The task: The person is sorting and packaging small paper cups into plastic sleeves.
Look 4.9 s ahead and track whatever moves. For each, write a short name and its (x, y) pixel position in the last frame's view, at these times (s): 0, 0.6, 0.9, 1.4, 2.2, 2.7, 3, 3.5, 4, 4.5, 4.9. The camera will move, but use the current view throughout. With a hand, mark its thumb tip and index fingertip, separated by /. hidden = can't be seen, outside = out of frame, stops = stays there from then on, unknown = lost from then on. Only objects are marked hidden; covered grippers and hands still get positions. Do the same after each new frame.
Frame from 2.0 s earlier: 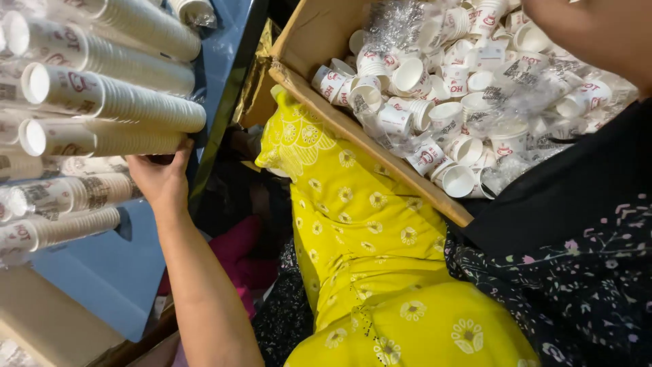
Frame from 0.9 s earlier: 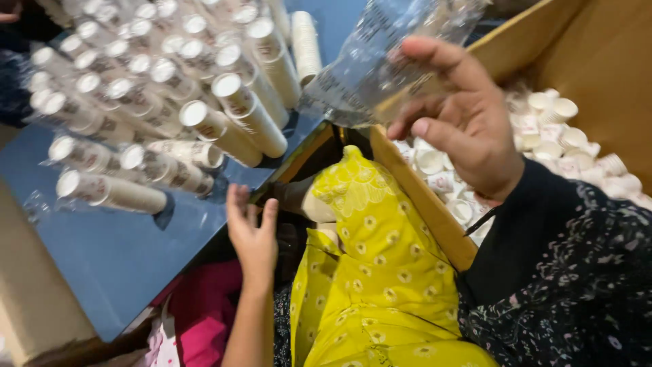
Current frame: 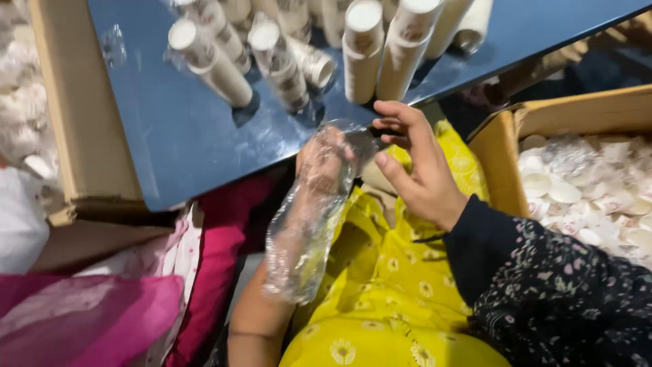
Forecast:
stack of white paper cups: (363, 56) (363, 56) (363, 56) (363, 56) (367, 74) (354, 89) (351, 97) (355, 97) (332, 91) (358, 168) (387, 144)
clear plastic sleeve: (311, 209) (364, 220) (427, 152) (385, 100) (299, 97) (285, 122) (316, 105) (363, 79) (336, 83) (368, 166) (403, 141)
left hand: (337, 142)/(341, 146) (337, 147)/(350, 143) (350, 101)/(350, 102) (322, 0)/(340, 10) (345, 47)/(360, 42) (355, 77)/(358, 62) (344, 86)/(347, 61) (336, 96)/(340, 102) (338, 107)/(326, 108) (343, 105)/(339, 105) (346, 138)/(347, 123)
right hand: (381, 157)/(385, 113) (376, 164)/(378, 148) (399, 65)/(397, 60) (343, 90)/(363, 35) (396, 57)/(406, 30) (384, 55)/(388, 66) (383, 61)/(380, 93) (378, 118)/(389, 125) (381, 116)/(384, 119) (381, 114)/(389, 113) (395, 126)/(399, 112)

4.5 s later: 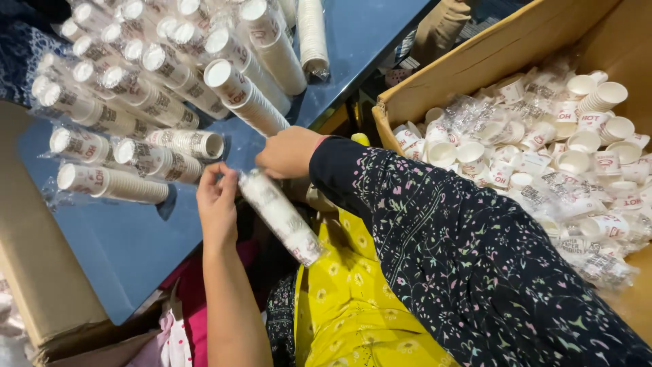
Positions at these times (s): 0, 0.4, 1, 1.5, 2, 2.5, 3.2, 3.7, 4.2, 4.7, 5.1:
stack of white paper cups: (280, 216) (277, 196) (235, 228) (225, 230) (237, 246) (242, 243) (216, 204) (180, 171) (157, 176) (166, 155) (166, 155)
stack of white paper cups: (247, 99) (247, 99) (247, 99) (247, 99) (247, 99) (247, 99) (247, 99) (247, 99) (247, 99) (232, 111) (223, 120)
clear plastic sleeve: (280, 216) (277, 196) (236, 227) (227, 229) (238, 245) (242, 240) (216, 204) (180, 171) (158, 176) (166, 155) (166, 155)
left hand: (232, 176)/(229, 177) (230, 214)/(223, 202) (216, 225)/(174, 195) (214, 213)/(186, 192) (224, 206)/(222, 187) (199, 186)/(232, 186) (196, 206)/(180, 174) (223, 185)/(204, 183) (212, 187)/(156, 186) (334, 257)/(335, 256) (321, 225)/(328, 223)
right hand: (268, 169)/(277, 164) (260, 190)/(257, 177) (236, 211)/(230, 202) (216, 196)/(206, 180) (222, 205)/(214, 196) (216, 173)/(193, 162) (237, 145)/(231, 152) (249, 195)/(235, 171) (238, 149)/(238, 104) (250, 149)/(239, 106) (246, 154)/(229, 112)

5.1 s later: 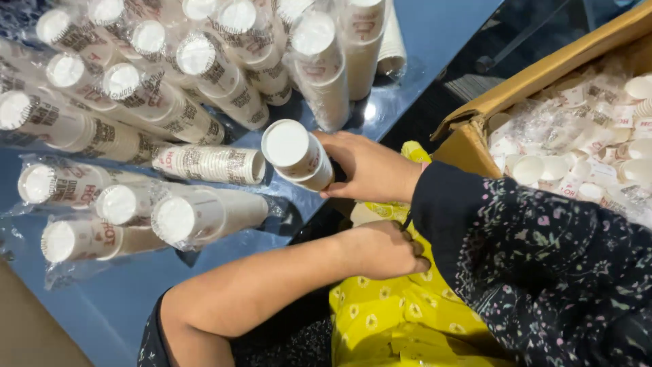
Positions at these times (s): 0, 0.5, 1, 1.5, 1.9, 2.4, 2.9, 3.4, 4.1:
stack of white paper cups: (298, 156) (315, 166) stops
clear plastic sleeve: hidden hidden hidden hidden hidden hidden outside (443, 162) (488, 152)
left hand: (405, 267)/(410, 263) (420, 260)/(428, 244) (432, 209)/(412, 197) (429, 236)/(459, 227) (430, 241)/(458, 233) (426, 235)/(449, 227) (438, 244)/(460, 202) (412, 237)/(421, 182) (377, 197)/(378, 174)
right hand: (323, 196)/(298, 140) (449, 198)/(446, 143) (558, 267)/(562, 227) (577, 182)/(582, 147) (591, 188)/(595, 174) (615, 180)/(631, 152) outside (448, 195)/(466, 173) (536, 147)/(562, 137)

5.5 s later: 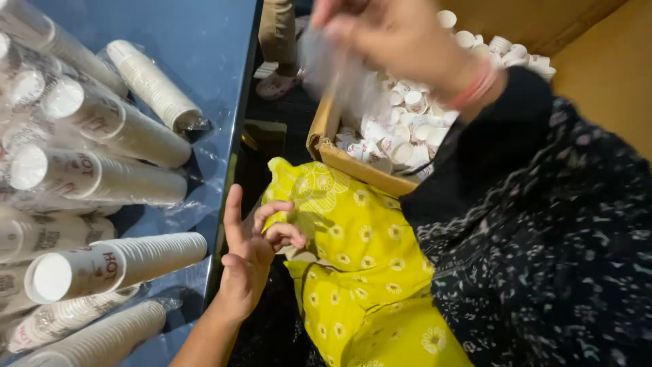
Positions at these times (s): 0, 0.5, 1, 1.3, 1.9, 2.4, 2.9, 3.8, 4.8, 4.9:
stack of white paper cups: (117, 265) (117, 265) (117, 265) (117, 265) (117, 265) (117, 265) (117, 265) (163, 269) (172, 254) (165, 261)
clear plastic sleeve: hidden hidden hidden (83, 201) (148, 197) (148, 221) (283, 357) (123, 242) (173, 244) (167, 251)
left hand: (229, 260)/(244, 189) (290, 256)/(315, 213) (314, 268)/(322, 242) (266, 269)/(224, 215) (246, 244)/(242, 237) (197, 303)/(190, 293) (101, 346)/(38, 343) (140, 270)/(140, 256) (152, 283)/(143, 257) (146, 316)/(122, 266)
right hand: (330, 60)/(323, 59) (431, 92)/(422, 75) unknown

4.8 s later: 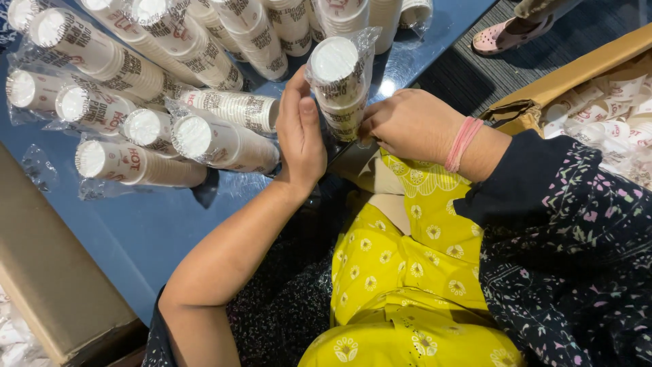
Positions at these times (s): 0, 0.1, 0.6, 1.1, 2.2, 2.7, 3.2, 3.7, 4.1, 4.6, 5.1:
stack of white paper cups: (340, 90) (340, 89) (327, 101) (302, 163) (353, 139) (344, 154) (351, 181) (321, 58) (353, 61) (320, 69) outside
clear plastic sleeve: (341, 84) (341, 83) (327, 101) (301, 166) (354, 139) (344, 154) (351, 181) (321, 58) (353, 61) (320, 69) outside
left hand: (314, 101)/(315, 75) (317, 120)/(311, 65) (368, 128)/(346, 89) (363, 145)/(309, 102) (373, 133)/(345, 60) (342, 123)/(328, 81) (302, 103)/(375, 95) (325, 110)/(352, 114) (340, 131)/(360, 129) (374, 148)/(386, 150) (326, 117)/(368, 119)
right hand: (382, 139)/(367, 140) (379, 140)/(367, 141) (396, 145)/(400, 137) (384, 107)/(372, 92) (406, 91)/(394, 85) (368, 142)/(338, 113) (376, 108)/(349, 68) (369, 112)/(356, 69) (345, 119)/(347, 85) (337, 124)/(354, 89) (343, 107)/(360, 39)

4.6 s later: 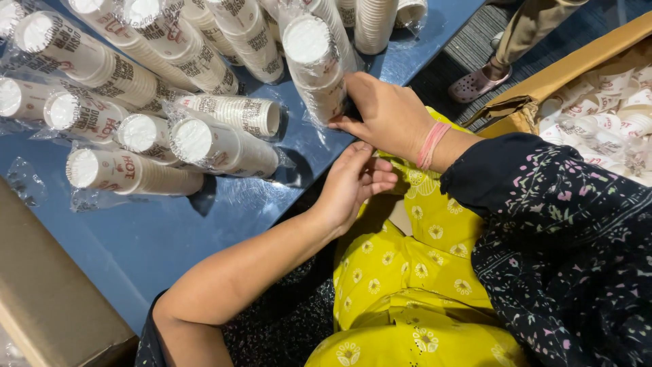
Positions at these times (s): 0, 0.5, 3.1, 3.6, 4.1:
stack of white paper cups: (316, 69) outside stops
clear plastic sleeve: (316, 69) outside stops
short stack of paper cups: hidden hidden hidden (616, 190) outside
left hand: (370, 150)/(383, 152) (322, 118)/(364, 120) (380, 107)/(394, 97) (383, 108)/(395, 97) (386, 113)/(400, 104)
right hand: (333, 125)/(350, 90) (339, 108)/(357, 40) outside (601, 206)/(621, 174) outside

